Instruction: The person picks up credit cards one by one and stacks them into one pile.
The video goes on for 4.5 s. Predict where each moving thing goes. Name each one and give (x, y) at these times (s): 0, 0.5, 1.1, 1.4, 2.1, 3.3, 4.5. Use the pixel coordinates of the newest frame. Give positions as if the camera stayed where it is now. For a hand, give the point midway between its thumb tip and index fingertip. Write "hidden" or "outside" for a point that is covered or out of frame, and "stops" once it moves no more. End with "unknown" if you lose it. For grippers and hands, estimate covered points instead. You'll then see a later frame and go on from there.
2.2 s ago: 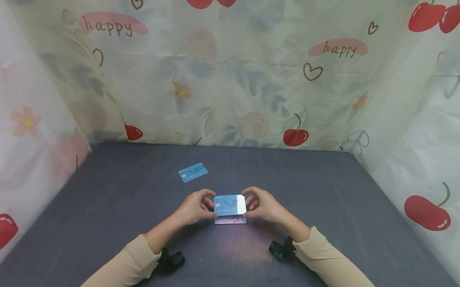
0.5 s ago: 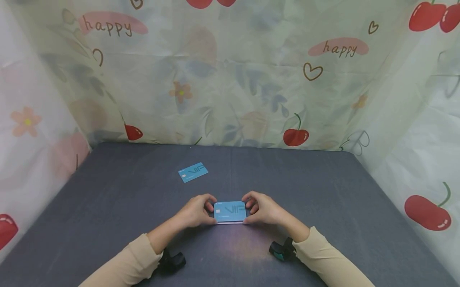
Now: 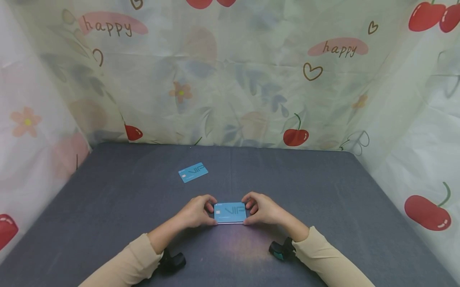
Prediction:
left hand: (218, 210) (218, 211) (218, 211) (218, 212) (218, 212) (218, 211) (209, 201)
right hand: (242, 209) (242, 210) (243, 211) (243, 211) (243, 212) (243, 211) (238, 192)

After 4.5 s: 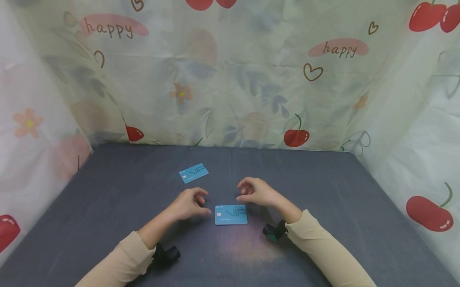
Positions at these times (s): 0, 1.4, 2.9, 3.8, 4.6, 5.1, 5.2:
left hand: (209, 201) (182, 179) (184, 175) (184, 175) (187, 173) stops
right hand: (238, 193) (214, 170) (206, 171) (207, 170) (209, 167) stops

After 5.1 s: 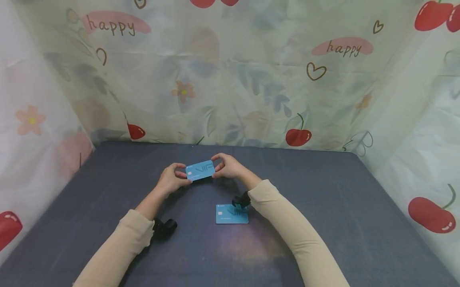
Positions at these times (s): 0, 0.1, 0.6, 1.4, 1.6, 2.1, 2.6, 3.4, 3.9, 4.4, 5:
blue VIP card: (200, 171) (200, 170) (203, 171) (208, 174) (210, 175) (213, 176) (217, 178) (222, 181) (225, 184) (227, 187) (229, 192)
left hand: (190, 172) (190, 172) (192, 173) (197, 174) (198, 175) (201, 177) (204, 179) (209, 181) (211, 183) (214, 186) (216, 190)
right hand: (213, 167) (213, 167) (216, 169) (221, 172) (222, 172) (226, 173) (230, 175) (236, 179) (238, 181) (241, 184) (243, 190)

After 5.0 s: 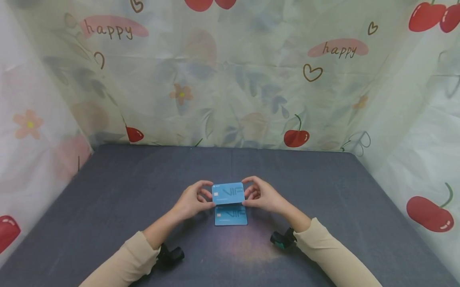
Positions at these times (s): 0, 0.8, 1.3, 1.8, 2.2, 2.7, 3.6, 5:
blue VIP card: (228, 193) (229, 198) (230, 202) (230, 205) (231, 207) (231, 210) (231, 213) (231, 215)
left hand: (214, 192) (215, 197) (216, 201) (217, 204) (217, 206) (217, 208) (218, 210) (218, 213)
right hand: (242, 191) (243, 196) (243, 200) (244, 203) (244, 205) (244, 207) (244, 210) (244, 212)

